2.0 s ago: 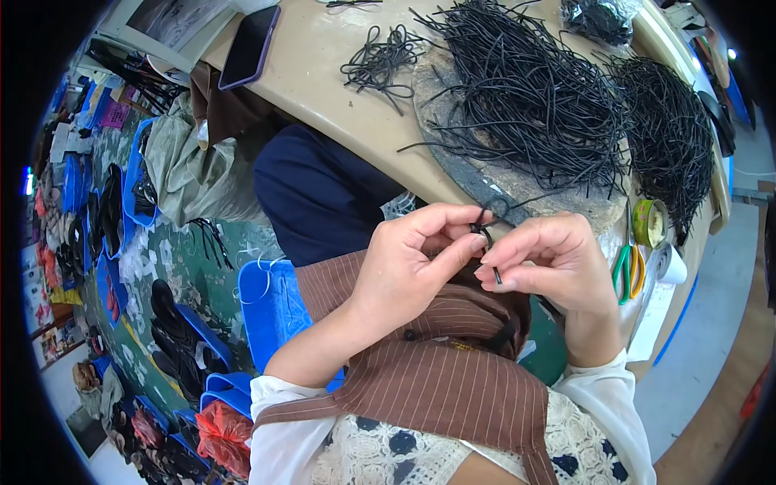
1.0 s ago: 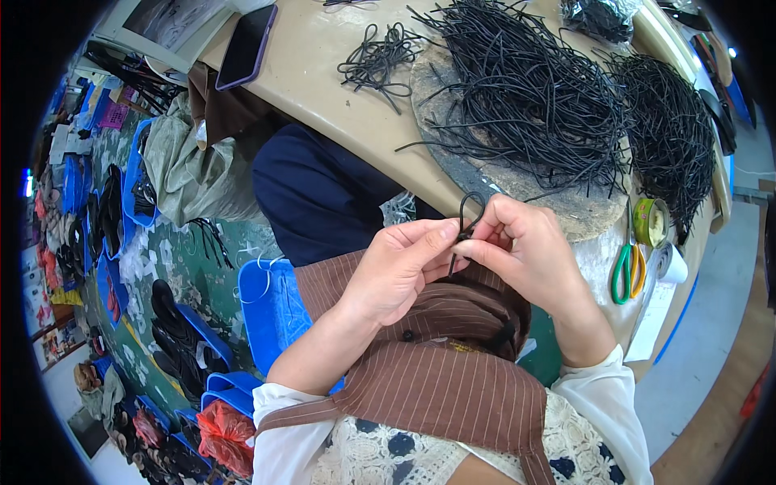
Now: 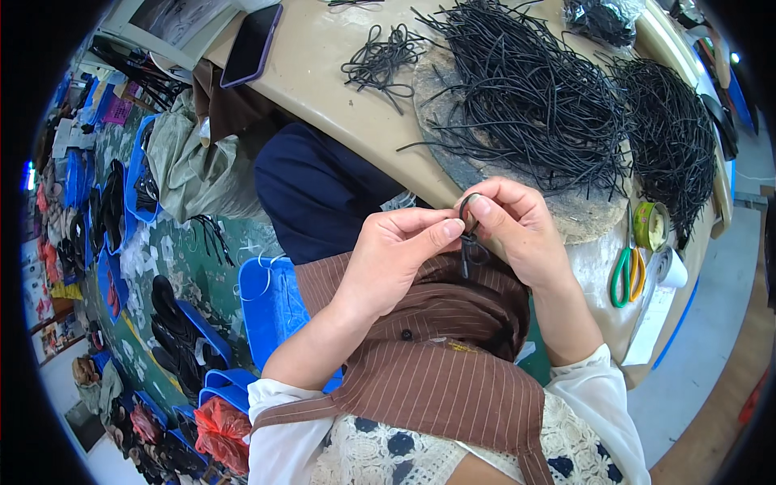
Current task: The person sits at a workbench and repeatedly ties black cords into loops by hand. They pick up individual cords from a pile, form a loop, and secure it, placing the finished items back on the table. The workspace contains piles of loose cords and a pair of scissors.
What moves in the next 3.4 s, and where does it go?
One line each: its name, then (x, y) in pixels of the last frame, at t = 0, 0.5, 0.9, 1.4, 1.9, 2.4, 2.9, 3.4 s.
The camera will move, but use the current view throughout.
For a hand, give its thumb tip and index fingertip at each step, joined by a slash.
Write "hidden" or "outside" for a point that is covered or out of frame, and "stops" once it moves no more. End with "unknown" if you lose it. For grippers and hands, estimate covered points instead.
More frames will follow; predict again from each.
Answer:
black cord: (468, 235) (464, 225) (463, 227) (462, 225) (461, 227) (494, 242) (500, 231) (497, 219)
left hand: (452, 228)/(461, 217) (442, 207)/(448, 208) (432, 203)/(436, 209) (451, 211)/(460, 203) (437, 205)/(457, 203) (490, 244)/(494, 245) (495, 224)/(500, 227) (484, 212)/(492, 213)
right hand: (475, 204)/(467, 204) (474, 234)/(478, 234) (482, 229)/(469, 226) (484, 230)/(474, 229) (483, 235)/(477, 238) (517, 204)/(503, 198) (531, 215)/(517, 212) (534, 206)/(520, 202)

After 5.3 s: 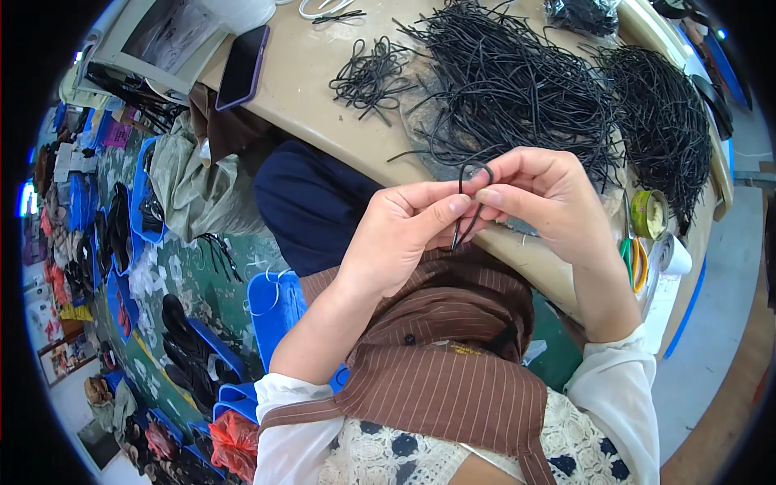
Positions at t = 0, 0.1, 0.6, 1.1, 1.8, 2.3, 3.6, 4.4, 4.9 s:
black cord: (468, 192) (470, 192) (438, 195) (477, 220) (480, 242) (465, 225) (476, 221) (495, 278) (487, 210)
left hand: (460, 191)/(481, 190) (463, 200)/(479, 198) (435, 186)/(446, 182) (471, 223)/(485, 224) (473, 261)/(445, 167) (460, 230)/(463, 217) (443, 203)/(458, 201) (457, 217)/(478, 258) (487, 206)/(495, 211)
right hand: (489, 192)/(481, 186) (490, 186)/(485, 179) (449, 263)/(446, 201) (496, 218)/(491, 205) (501, 260)/(496, 246) (473, 262)/(474, 251) (482, 234)/(493, 222) (514, 256)/(511, 255) (518, 199)/(509, 186)

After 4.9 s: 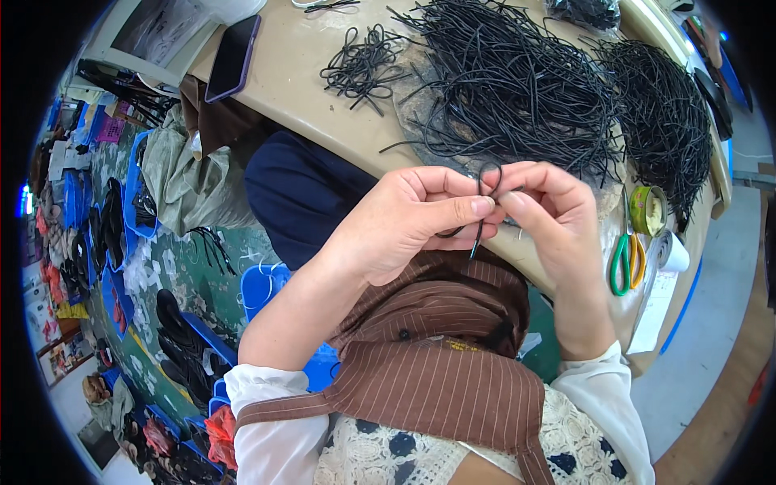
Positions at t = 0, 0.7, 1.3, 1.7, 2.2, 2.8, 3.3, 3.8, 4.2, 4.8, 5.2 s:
black cord: (483, 204) (497, 221) (496, 225) (488, 229) (476, 231) hidden hidden hidden hidden hidden hidden
black cord: hidden hidden hidden hidden hidden (446, 164) (511, 210) (468, 199) (463, 195) (466, 222) (496, 237)
left hand: (483, 199)/(491, 204) (476, 210)/(491, 214) (478, 216)/(491, 220) (480, 217)/(490, 222) (466, 224)/(475, 225) (433, 171)/(458, 127) (451, 216)/(457, 201) (457, 198)/(471, 193) (460, 196)/(472, 195) (460, 226)/(472, 225) (474, 259)/(472, 198)
right hand: (515, 193)/(505, 179) (538, 191)/(514, 196) (522, 208)/(507, 206) (509, 213)/(501, 212) (507, 217)/(494, 213) (456, 173)/(455, 157) (529, 234)/(511, 252) (484, 189)/(477, 188) (463, 196)/(460, 153) (492, 229)/(487, 218) (533, 214)/(531, 199)

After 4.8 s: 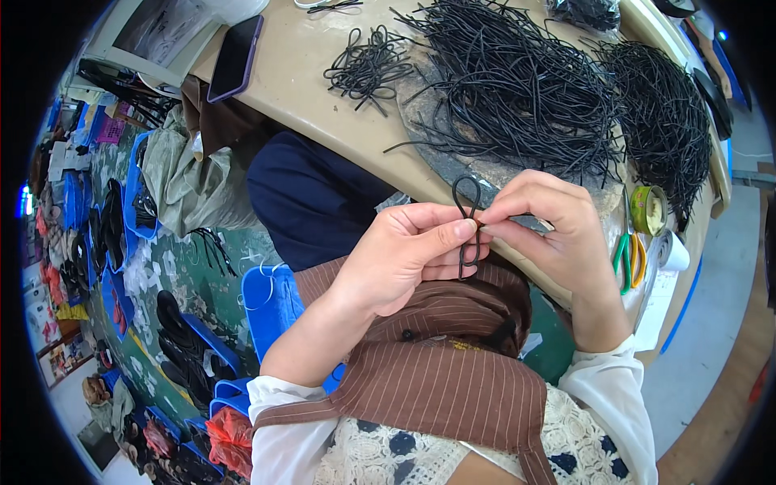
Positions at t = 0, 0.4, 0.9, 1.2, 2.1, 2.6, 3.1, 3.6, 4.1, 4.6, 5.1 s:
black cord: (472, 222) (501, 237) (481, 230) (469, 223) (468, 226) (475, 231) (472, 216) (478, 220) (491, 252) (486, 214) (484, 210)
left hand: (465, 226)/(477, 225) (479, 259)/(477, 199) (474, 247)/(471, 181) (461, 229)/(465, 213) (450, 221)/(464, 225) (455, 223)/(471, 229) (450, 202)/(464, 200) (443, 193)/(452, 197) (463, 197)/(482, 235) (485, 203)/(494, 207) (474, 197)/(490, 200)
right hand: (497, 229)/(492, 218) (537, 215)/(536, 200) (514, 268)/(504, 252) (480, 258)/(477, 245) (475, 238)/(492, 239) (478, 253)/(498, 229) (480, 227)/(493, 217) (493, 233)/(491, 231) (511, 242)/(503, 233) (545, 169)/(516, 175) (516, 189)/(506, 188)

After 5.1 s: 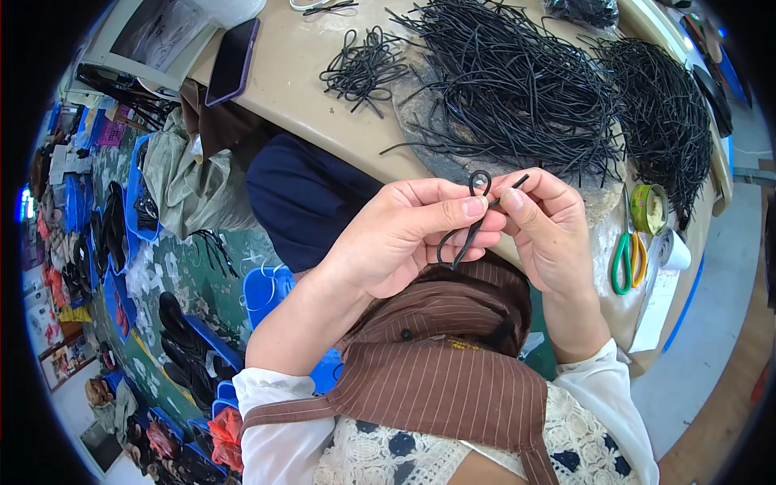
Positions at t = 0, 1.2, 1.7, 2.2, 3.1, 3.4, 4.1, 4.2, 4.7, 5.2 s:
black cord: (480, 211) (489, 254) (495, 260) (494, 243) hidden hidden hidden hidden hidden hidden
black cord: hidden hidden hidden hidden (534, 177) (566, 153) (505, 246) (493, 245) (467, 207) (445, 191)
left hand: (470, 198)/(487, 201) (487, 246)/(492, 249) (495, 254)/(499, 258) (491, 233)/(496, 238) (389, 104)/(386, 80) (511, 190)/(538, 166) (453, 181)/(465, 178) (444, 179)/(457, 175) (452, 199)/(461, 189) (442, 174)/(449, 171)
right hand: (513, 190)/(503, 189) (509, 240)/(501, 237) (535, 247)/(514, 238) (515, 228)/(502, 225) (527, 168)/(533, 158) (574, 161)/(575, 152) (513, 182)/(494, 180) (490, 192)/(476, 190) (482, 183)/(476, 179) (434, 238)/(434, 172)

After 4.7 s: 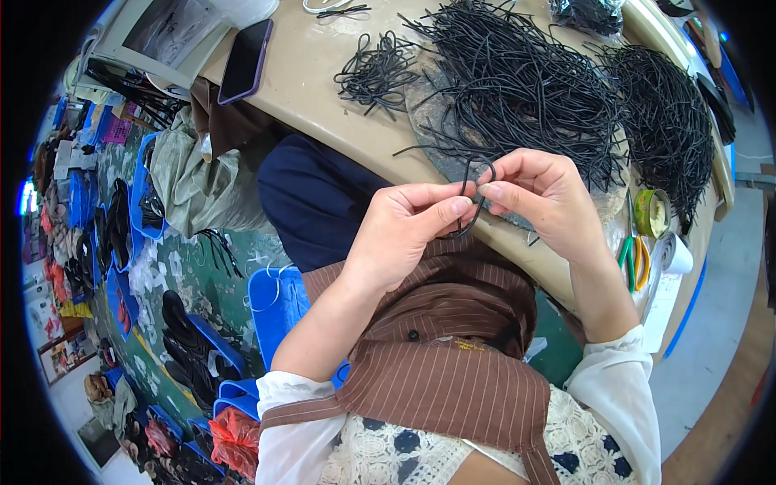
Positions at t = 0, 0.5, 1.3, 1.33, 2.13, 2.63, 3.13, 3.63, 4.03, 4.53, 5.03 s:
black cord: (478, 209) (456, 193) (426, 229) (437, 238) (514, 268) (482, 233) (469, 222) (470, 220) (480, 215) (488, 221) (481, 215)
left hand: (463, 200)/(472, 191) (454, 176)/(460, 173) (414, 201)/(431, 195) (426, 209)/(441, 204) (486, 298)/(475, 204) (477, 247)/(480, 211) (468, 230)/(469, 216) (457, 218)/(469, 215) (464, 218)/(477, 223) (462, 208)/(483, 215) (448, 193)/(459, 195)
right hand: (493, 185)/(487, 182) (446, 237)/(446, 174) (500, 248)/(489, 238) (506, 247)/(494, 236) (528, 240)/(527, 226) (526, 277)/(513, 251) (492, 238)/(485, 227) (474, 240)/(483, 234) (486, 236)/(499, 237) (482, 232)/(507, 211) (494, 224)/(492, 224)

